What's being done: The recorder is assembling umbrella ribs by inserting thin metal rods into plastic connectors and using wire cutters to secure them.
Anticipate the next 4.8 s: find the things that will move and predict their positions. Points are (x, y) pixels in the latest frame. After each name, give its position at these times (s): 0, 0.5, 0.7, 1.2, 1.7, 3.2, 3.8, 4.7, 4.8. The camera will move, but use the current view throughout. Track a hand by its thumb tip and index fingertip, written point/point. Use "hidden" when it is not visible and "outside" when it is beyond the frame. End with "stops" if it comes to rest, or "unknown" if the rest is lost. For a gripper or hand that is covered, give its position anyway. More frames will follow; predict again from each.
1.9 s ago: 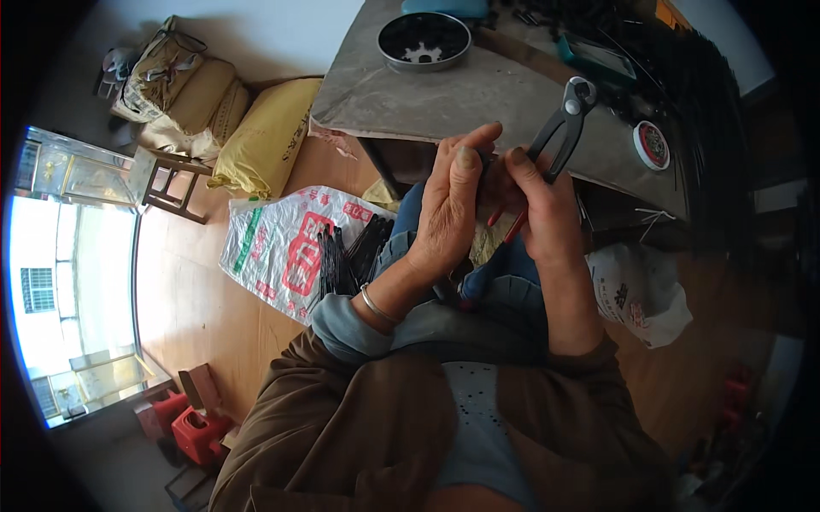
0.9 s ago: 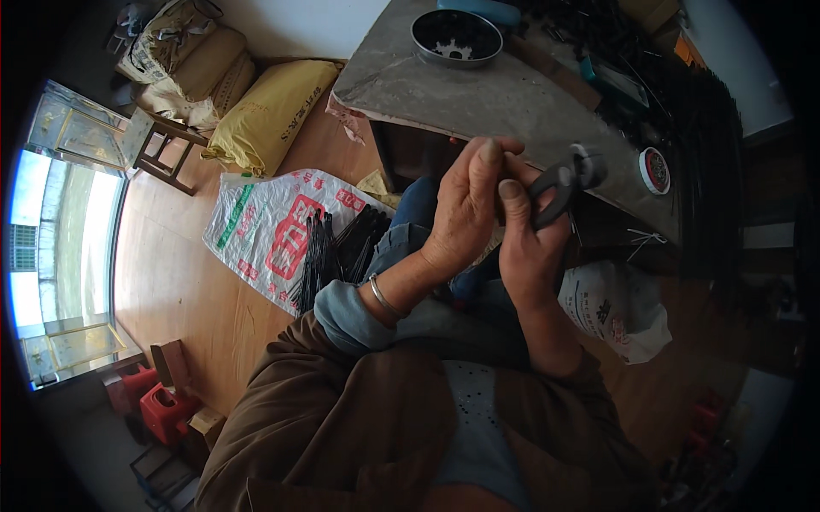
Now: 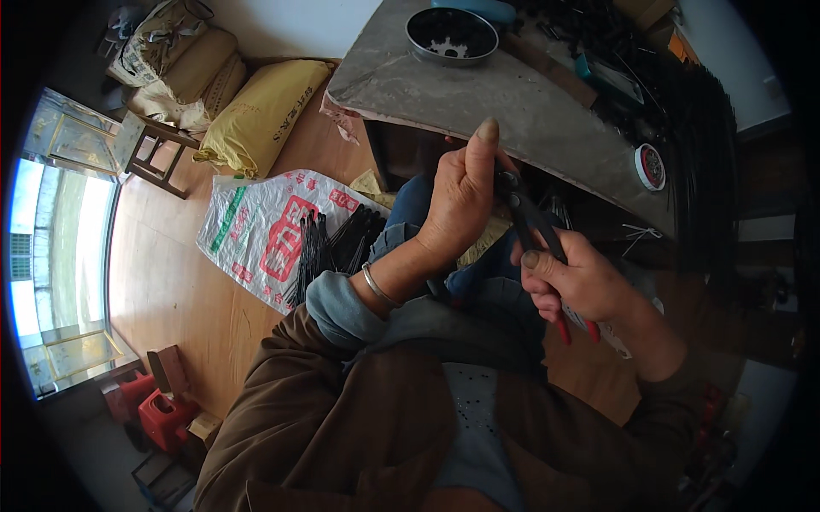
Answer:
red-handled wire cutters: (545, 250) (571, 241) (570, 241) (586, 144) (594, 150) stops
assembled black umbrella rib bundle: (439, 282) (445, 278) (452, 278) (244, 113) (322, 262) hidden hidden hidden hidden
bunch of black umbrella ribs: hidden hidden hidden hidden hidden hidden (727, 129) outside outside
left hand: (485, 119)/(513, 178) (497, 119)/(517, 181) (510, 124)/(526, 179) (104, 40)/(109, 64) (317, 206)/(309, 205) (377, 208)/(376, 216) (375, 212)/(376, 218) (695, 50)/(683, 65) (679, 21)/(674, 41)
right hand: (524, 257)/(514, 263) (553, 250)/(547, 246) (551, 251)/(545, 247) (562, 148)/(588, 144) (672, 149)/(680, 132) (745, 126)/(748, 138) (731, 141)/(731, 149) (681, 98)/(675, 102) (662, 103)/(657, 105)

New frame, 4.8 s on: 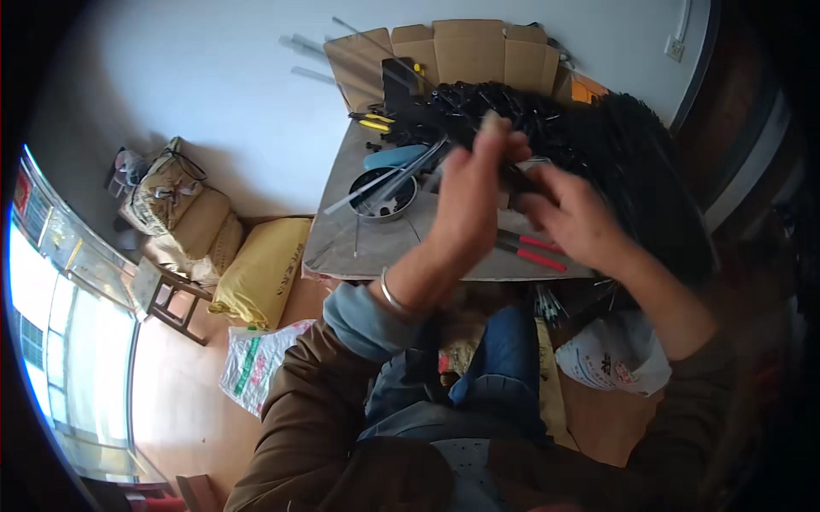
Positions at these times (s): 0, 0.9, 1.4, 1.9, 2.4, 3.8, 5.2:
bunch of black umbrella ribs: (442, 134) (442, 153) (485, 158) (518, 148) (501, 149) (465, 198) (461, 229)
single black umbrella rib: hidden hidden hidden (636, 149) (619, 153) hidden hidden
left hand: (495, 121)/(515, 131) (454, 100)/(468, 102) (496, 105)/(515, 115) (528, 126)/(534, 115) (513, 122)/(523, 123) (483, 158)/(502, 149) (468, 295)/(468, 216)
right hand: (524, 193)/(525, 195) (503, 241)/(494, 241) (644, 182)/(650, 184) (649, 173)/(649, 180) (621, 140)/(623, 150) (541, 254)/(542, 233) (451, 223)/(438, 222)

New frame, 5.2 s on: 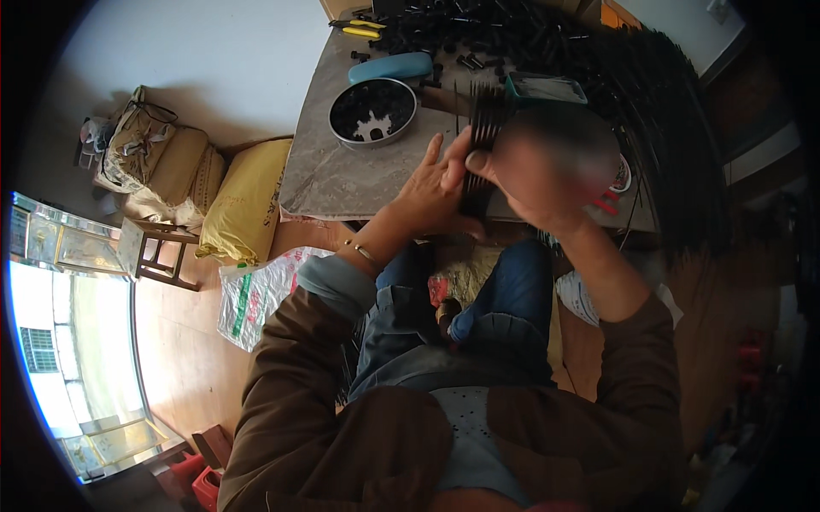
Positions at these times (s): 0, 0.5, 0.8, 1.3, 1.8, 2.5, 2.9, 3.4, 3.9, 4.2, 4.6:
bunch of black umbrella ribs: (480, 160) (485, 159) (496, 150) (502, 152) (500, 159) (499, 161) (501, 162) (508, 169) (514, 168) (513, 171) (521, 171)
thin metal wire: hidden hidden hidden (561, 58) (552, 131) (552, 133) (551, 134) (561, 135) (551, 127) (549, 124) (531, 87)
left hand: (482, 235)/(486, 142) (518, 136)/(528, 115) (524, 136)/(531, 118) (525, 135)/(534, 119) (525, 132)/(535, 119) (525, 132)/(536, 122) (528, 135)/(538, 126) (540, 153)/(550, 134) (540, 164)/(548, 135) (543, 167)/(551, 134) (543, 177)/(541, 159)
right hand: (472, 157)/(454, 155) (497, 181)/(481, 158) (556, 90)/(557, 88) (565, 60)/(564, 61) (572, 144)/(564, 122) (573, 143)/(565, 125) (574, 142)/(566, 124) (576, 138)/(570, 125) (554, 136)/(557, 121) (553, 135)/(561, 121) (520, 138)/(526, 106)

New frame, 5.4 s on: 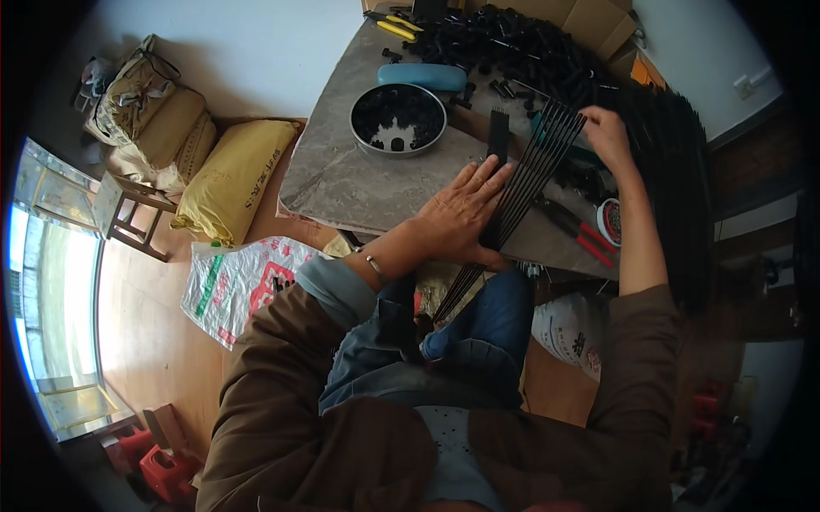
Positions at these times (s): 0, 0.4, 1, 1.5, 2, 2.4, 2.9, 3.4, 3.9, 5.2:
bunch of black umbrella ribs: (502, 218) (476, 217) (478, 213) (479, 213) (480, 212) (480, 213) (479, 213) (476, 213) (475, 216) (474, 224)
thin metal wire: (545, 96) (571, 125) (617, 189) (617, 179) (616, 170) (614, 170) (610, 171) (610, 168) hidden (604, 233)
thin metal wire: hidden (576, 126) (506, 123) (505, 122) (504, 118) (501, 119) hidden hidden hidden (504, 125)
left hand: (500, 262)/(508, 185) (478, 267)/(495, 187) (481, 268)/(496, 190) unknown
right hand: (580, 118)/(579, 116) (587, 126)/(590, 126) (517, 126)/(512, 120) (517, 125)/(510, 118) (515, 118)/(513, 113) (510, 118)/(509, 113) (509, 109)/(506, 95) (517, 119)/(519, 117) (577, 119)/(576, 115) (520, 126)/(512, 123)

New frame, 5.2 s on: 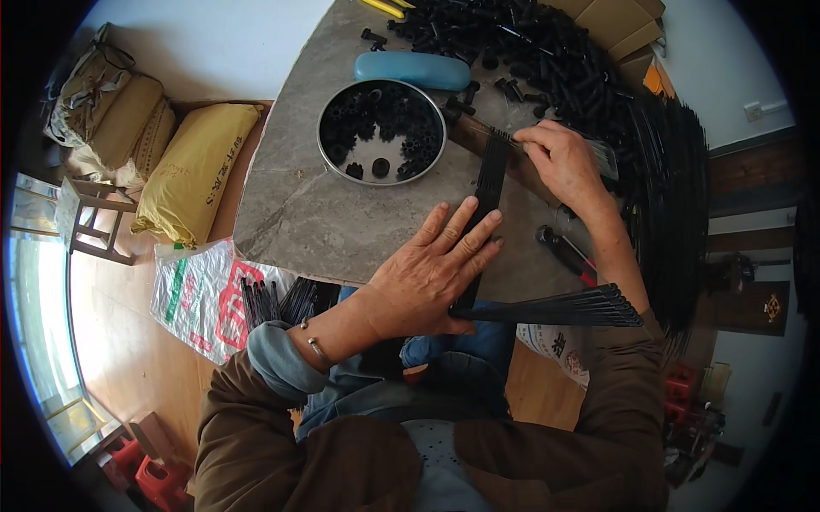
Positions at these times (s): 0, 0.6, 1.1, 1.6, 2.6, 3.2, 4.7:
bunch of black umbrella ribs: (474, 266) (474, 266) (474, 266) (473, 267) (475, 267) (469, 267) (547, 288)
right hand: (532, 142)/(522, 137) (532, 142)/(522, 138) (520, 134)/(517, 128) (536, 145)/(534, 137) (528, 138)/(525, 136) (499, 196)/(480, 179) (434, 347)/(425, 322)

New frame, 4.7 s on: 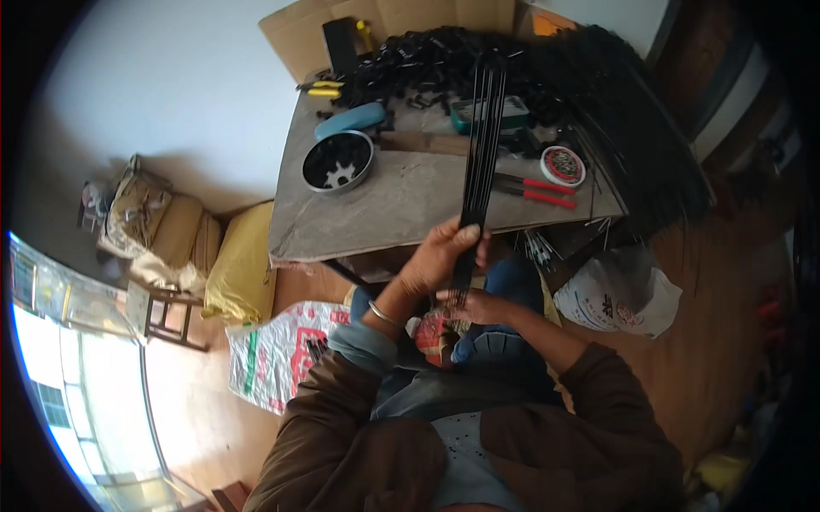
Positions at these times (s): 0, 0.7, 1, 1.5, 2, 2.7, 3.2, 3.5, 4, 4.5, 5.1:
bunch of black umbrella ribs: (477, 205) (468, 293) (457, 324) (466, 325) (469, 322) (486, 299) (495, 298) (491, 300) (489, 308) (449, 337) (434, 344)
thin metal wire: hidden (445, 266) (440, 263) (474, 266) (487, 262) (503, 257) (507, 254) (505, 253) (481, 255) (453, 256) (430, 265)
black plastic connector: hidden hidden hidden hidden hidden hidden (506, 70) (485, 124) (496, 120) (386, 255) (380, 254)
left hand: (478, 228)/(487, 236) (480, 276)/(492, 275) (463, 269)/(473, 271) (473, 278)/(479, 263) (470, 281)/(479, 263) (526, 135)/(535, 131) (513, 80)/(514, 74) (484, 131)/(489, 120) (507, 140)/(495, 139) (403, 259)/(409, 246) (396, 255)/(401, 250)
right hand: (445, 313)/(437, 300) (503, 225)/(482, 220) (587, 237)/(508, 203) (497, 261)/(501, 265) (521, 271)/(494, 263) (478, 285)/(460, 281) (485, 280)/(469, 278) (480, 281)/(464, 279) (486, 277)/(469, 276) (442, 282)/(432, 290) (425, 292)/(416, 296)

